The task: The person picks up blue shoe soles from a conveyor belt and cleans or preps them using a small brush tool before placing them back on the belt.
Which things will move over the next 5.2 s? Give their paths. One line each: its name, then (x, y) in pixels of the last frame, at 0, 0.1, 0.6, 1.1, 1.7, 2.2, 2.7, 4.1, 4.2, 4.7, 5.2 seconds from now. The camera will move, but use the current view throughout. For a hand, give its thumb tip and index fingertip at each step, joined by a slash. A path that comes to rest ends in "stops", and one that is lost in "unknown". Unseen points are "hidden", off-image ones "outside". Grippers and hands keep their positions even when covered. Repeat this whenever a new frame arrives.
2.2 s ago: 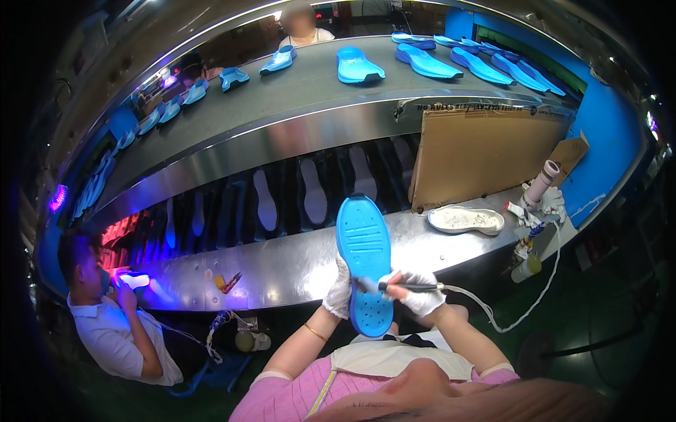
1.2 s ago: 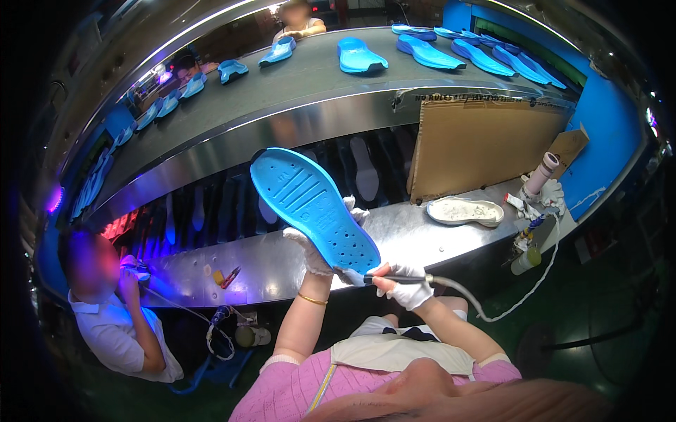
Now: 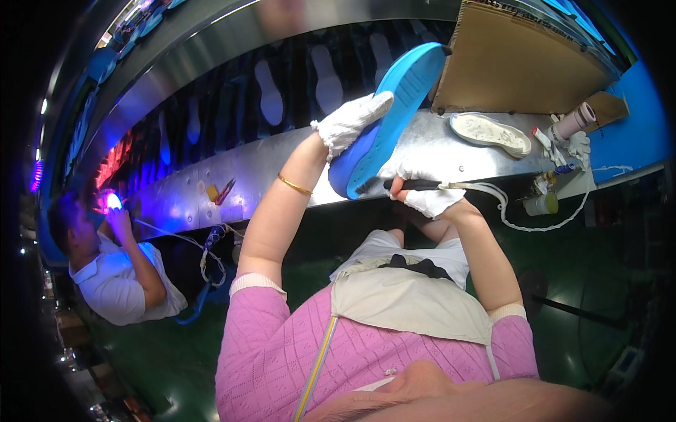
blue shoe sole: (387, 118) (383, 125) (375, 132) (332, 167) (386, 172) (377, 159) (365, 154) (360, 105) (355, 103) (328, 99) (373, 101)
black-handled brush with hose: (404, 185) (406, 189) (422, 160) (429, 165) (421, 156) (407, 194) (414, 176) (408, 186) (397, 193) (395, 181) (391, 189)
left hand: (392, 99)/(397, 111) (389, 102)/(394, 113) (377, 100)/(387, 116) (309, 133)/(359, 140) (351, 144)/(399, 148) (340, 137)/(377, 131) (318, 130)/(371, 120) (314, 141)/(362, 118) (312, 139)/(362, 115) (282, 137)/(340, 95) (311, 110)/(353, 101)
right hand: (402, 198)/(398, 194) (404, 201)/(401, 198) (415, 172)/(415, 167) (419, 173)/(426, 160) (409, 158)/(416, 149) (390, 192)/(395, 181) (402, 178)/(405, 170) (399, 190)/(400, 181) (388, 196)/(388, 188) (388, 188)/(387, 180) (392, 200)/(391, 194)

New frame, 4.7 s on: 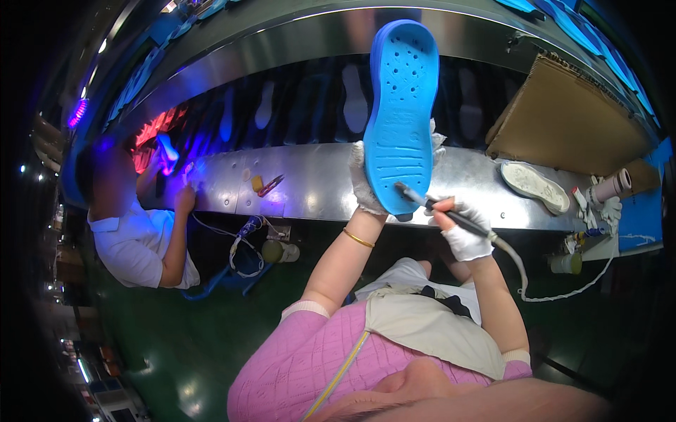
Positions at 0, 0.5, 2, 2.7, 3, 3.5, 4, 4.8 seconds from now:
blue shoe sole: (401, 118) (440, 130) (430, 149) (433, 165) (444, 197) (440, 189) (425, 154) outside
black-handled brush with hose: (444, 211) (440, 217) (458, 211) (462, 215) (512, 162) (501, 187) (459, 224) (520, 213)
left hand: (352, 143)/(411, 117) (382, 125)/(422, 127) (397, 137)/(430, 141) (393, 160)/(430, 161) (416, 182)/(459, 191) (406, 176)/(446, 184) (390, 150)/(442, 154) outside
right hand: (436, 216)/(437, 209) (438, 228)/(440, 222) (446, 209)/(446, 204) (448, 214)/(448, 207) (501, 157)/(505, 157) (487, 191)/(496, 185) (458, 239)/(452, 229) (505, 216)/(517, 215)

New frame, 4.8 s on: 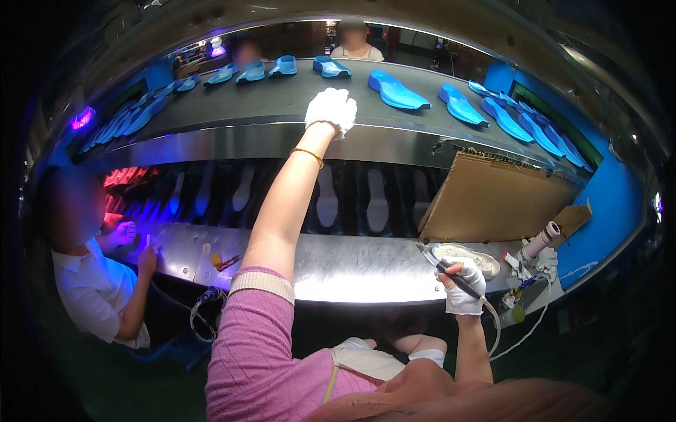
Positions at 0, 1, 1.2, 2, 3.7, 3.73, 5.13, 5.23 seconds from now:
black-handled brush with hose: (449, 272) (473, 303) (456, 296) (466, 297) (439, 278) (440, 278) (437, 284) (436, 283)
left hand: (348, 104)/(345, 106) (322, 285)/(319, 275) (319, 283)/(317, 273) (334, 297)/(337, 267) (342, 283)/(339, 266) (342, 283)/(339, 266) (339, 290)/(335, 272) (320, 275)/(317, 261)
right hand: (437, 277)/(446, 274) (467, 304)/(473, 296) (448, 298)/(454, 292) (464, 299)/(468, 291) (443, 280)/(443, 276) (443, 280)/(443, 275) (440, 285)/(441, 280) (439, 284)/(439, 280)

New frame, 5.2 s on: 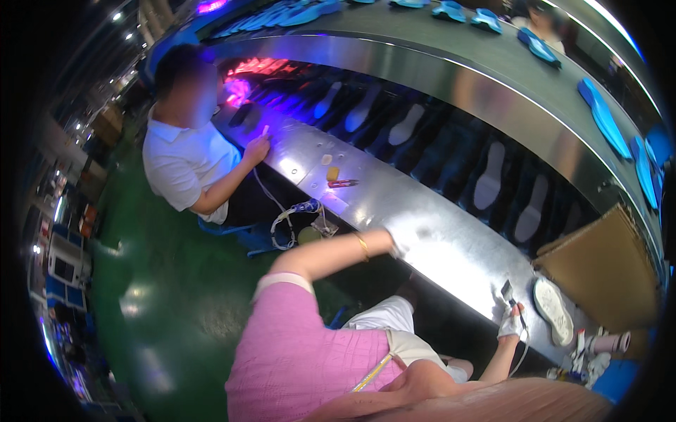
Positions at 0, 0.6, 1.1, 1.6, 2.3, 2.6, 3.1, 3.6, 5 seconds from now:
blue shoe sole: (312, 13) (312, 13) (312, 13) (305, 18) (391, 41) (443, 258) (468, 307) (475, 301) (470, 301)
black-handled brush with hose: (513, 304) (513, 308) (509, 317) (511, 316) (513, 293) (529, 324) (519, 306) (510, 296) (486, 331)
left hand: (427, 231)/(432, 216) (309, 61)/(287, 54) (316, 30)/(296, 21) (287, 28)/(285, 21) outside/(301, 14) (474, 126)/(485, 173) (464, 242)/(502, 268) (464, 251)/(494, 263) (456, 259)/(481, 287)
right hand: (515, 307)/(517, 303) (514, 309)/(519, 306) (514, 314)/(517, 312) (510, 316)/(514, 315) (513, 297)/(517, 294) (525, 325)/(532, 321) (514, 302)/(523, 301) (504, 287)/(518, 284) (473, 328)/(480, 326)

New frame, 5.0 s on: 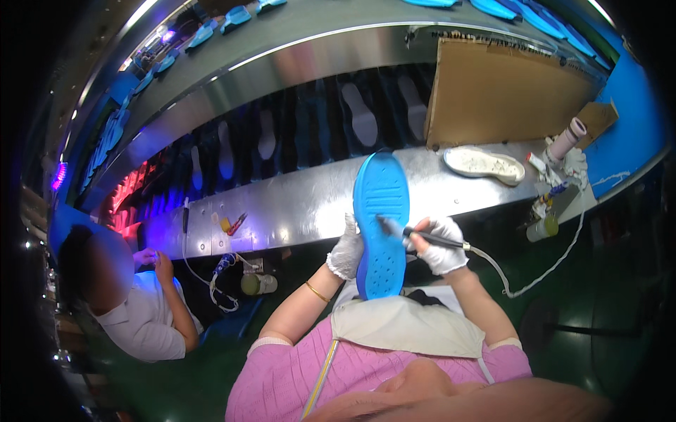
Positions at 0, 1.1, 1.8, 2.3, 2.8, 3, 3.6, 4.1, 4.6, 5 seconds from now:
blue shoe sole: (381, 226) (327, 158) (386, 159) (377, 174) (350, 147) (350, 200) (388, 217) (370, 201) (372, 200) (377, 170)
black-handled brush with hose: (420, 235) (398, 236) (408, 219) (404, 223) (426, 197) (422, 201) (416, 212) (398, 240) (415, 217) (403, 236)
left hand: (340, 207)/(388, 206) (290, 183)/(351, 138) (361, 151)/(397, 156) (381, 147)/(386, 158) (327, 146)/(356, 145) (319, 169)/(361, 175) (354, 193)/(391, 190) (337, 180)/(373, 172) (328, 179)/(373, 170) (339, 183)/(385, 174)
right hand: (407, 242)/(411, 236) (395, 239)/(397, 233) (402, 229)/(404, 224) (399, 232)/(400, 226) (422, 209)/(426, 202) (414, 207)/(419, 197) (402, 213)/(407, 201) (393, 237)/(391, 228) (403, 221)/(401, 215) (397, 233)/(398, 230)

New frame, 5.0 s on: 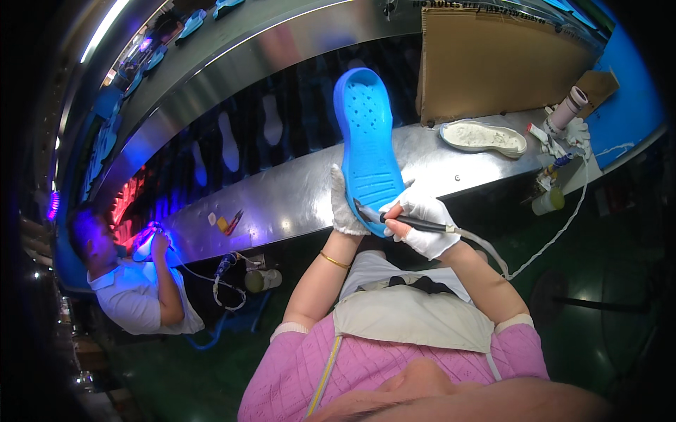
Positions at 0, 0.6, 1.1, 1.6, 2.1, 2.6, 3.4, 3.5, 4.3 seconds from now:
blue shoe sole: (369, 152) (339, 132) (346, 125) (367, 125) (404, 159) (400, 173) (370, 143) (368, 140) (378, 158)
black-handled brush with hose: (401, 219) (394, 214) (401, 206) (394, 208) (400, 205) (432, 195) (411, 200) (406, 200) (394, 201)
left hand: (329, 170)/(378, 155) (302, 162)/(348, 129) (301, 146)/(352, 122) (319, 130)/(366, 124) (377, 132)/(397, 147) (377, 144)/(396, 157) (332, 136)/(376, 138) (328, 137)/(376, 135) (342, 168)/(380, 160)
right hand: (394, 217)/(395, 213) (390, 217)/(387, 215) (390, 217)/(388, 211) (393, 221)/(394, 212) (395, 219)/(394, 211) (429, 209)/(428, 203) (403, 217)/(405, 208) (397, 215)/(399, 207) (388, 211)/(393, 200)

